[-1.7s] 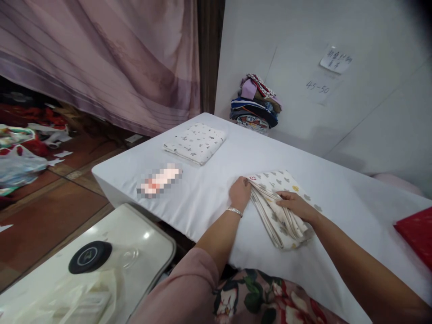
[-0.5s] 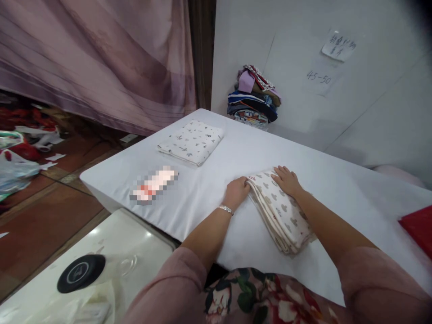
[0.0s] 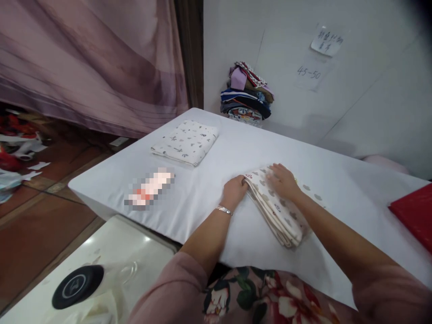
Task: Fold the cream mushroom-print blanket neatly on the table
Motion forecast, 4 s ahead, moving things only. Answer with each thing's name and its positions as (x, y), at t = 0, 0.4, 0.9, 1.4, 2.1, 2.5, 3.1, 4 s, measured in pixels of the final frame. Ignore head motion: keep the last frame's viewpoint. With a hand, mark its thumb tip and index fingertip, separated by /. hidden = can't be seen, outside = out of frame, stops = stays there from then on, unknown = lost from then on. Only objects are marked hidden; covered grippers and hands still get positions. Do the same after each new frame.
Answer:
left hand: (245, 183)/(246, 183) (246, 183)/(246, 183) (243, 185)/(245, 186) (243, 185)/(245, 186) (243, 184)/(246, 185) (242, 185)/(245, 185) (243, 189)/(243, 184) (263, 209)/(260, 210)
right hand: (268, 175)/(269, 168) (272, 210)/(263, 192) (279, 205)/(270, 188) (272, 210)/(265, 202) (272, 209)/(274, 216) (272, 207)/(270, 208) (269, 204)/(268, 208) (271, 204)/(276, 209)

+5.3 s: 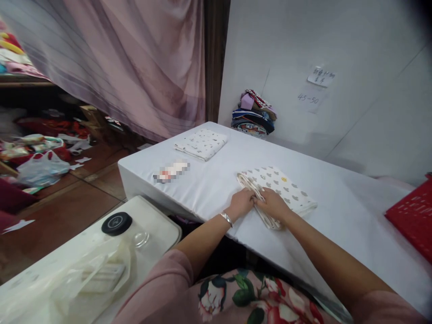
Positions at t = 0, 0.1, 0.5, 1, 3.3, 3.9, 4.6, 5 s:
cream mushroom-print blanket: (277, 193) (277, 193) (275, 194) (275, 195) (268, 202) stops
left hand: (252, 200)/(255, 199) (253, 198)/(255, 199) (256, 197)/(255, 198) (252, 191)/(247, 190) unknown
right hand: (255, 200)/(254, 198) (259, 196)/(256, 194) (272, 186)/(271, 179) (272, 186)/(272, 180) (250, 178)/(246, 176) (245, 177)/(241, 177) (241, 183)/(240, 180) (247, 183)/(243, 183)

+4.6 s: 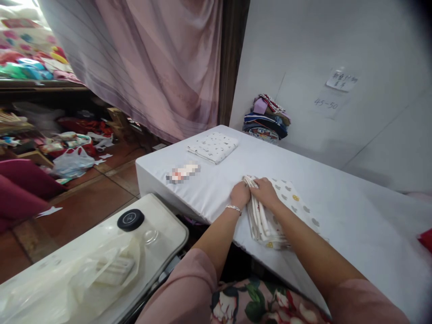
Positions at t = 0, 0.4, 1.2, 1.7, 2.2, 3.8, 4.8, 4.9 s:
right hand: (252, 188)/(250, 186) (258, 189)/(254, 189) (257, 189)/(255, 189) (258, 189)/(255, 190) (257, 186)/(255, 187) (272, 207)/(270, 198) (251, 222)/(246, 208) (249, 227)/(245, 211)

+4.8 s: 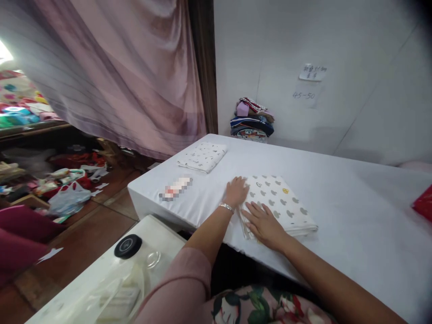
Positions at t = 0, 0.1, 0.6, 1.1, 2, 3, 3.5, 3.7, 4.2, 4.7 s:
cream mushroom-print blanket: (272, 203) (273, 204) (269, 204) (268, 205) (272, 186) (272, 188) (273, 188) (272, 188) (270, 188) (270, 191)
left hand: (249, 187)/(248, 180) (246, 187)/(246, 180) (245, 186)/(239, 178) (248, 190)/(241, 181) (302, 218)/(299, 200) (253, 185)/(254, 181) (268, 182)/(264, 175) (281, 184)/(277, 176) (275, 186)/(272, 177) (272, 189)/(269, 181)
right hand: (247, 225)/(241, 212) (246, 230)/(240, 215) (289, 207)/(286, 196) (289, 195)/(289, 191) (298, 188)/(295, 188) (296, 191)/(297, 183) (296, 187)/(299, 182) (295, 190)/(298, 180) (300, 185)/(303, 183) (294, 176)/(299, 171)

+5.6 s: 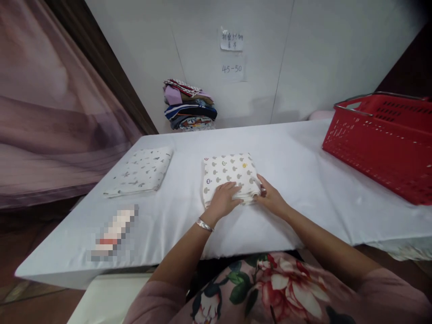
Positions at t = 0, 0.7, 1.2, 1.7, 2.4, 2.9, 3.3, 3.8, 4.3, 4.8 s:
left hand: (242, 200)/(241, 188) (233, 200)/(234, 193) (222, 206)/(223, 200) (227, 199)/(228, 197) (228, 202)/(228, 199) (227, 199)/(228, 201) (236, 198)/(234, 193) (228, 196)/(233, 192) (237, 198)/(238, 199) (237, 197)/(237, 199)
right hand: (255, 197)/(257, 175) (265, 196)/(259, 190) (266, 197)/(262, 193) (248, 195)/(244, 195) stops

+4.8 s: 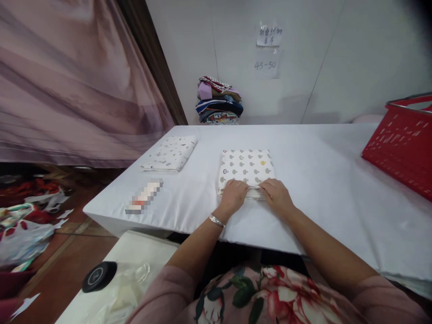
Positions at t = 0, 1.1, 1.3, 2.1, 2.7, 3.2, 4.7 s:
left hand: (248, 189)/(248, 190) (244, 191)/(245, 191) (245, 194)/(245, 193) (219, 193)/(227, 188) (220, 195)/(226, 189) (230, 191)/(232, 190) (222, 183)/(218, 177)
right hand: (262, 189)/(257, 188) (262, 191)/(258, 190) (261, 192)/(259, 193) (261, 194)/(259, 194) (259, 197)/(256, 193) (253, 192)/(251, 192) (265, 181)/(268, 169)

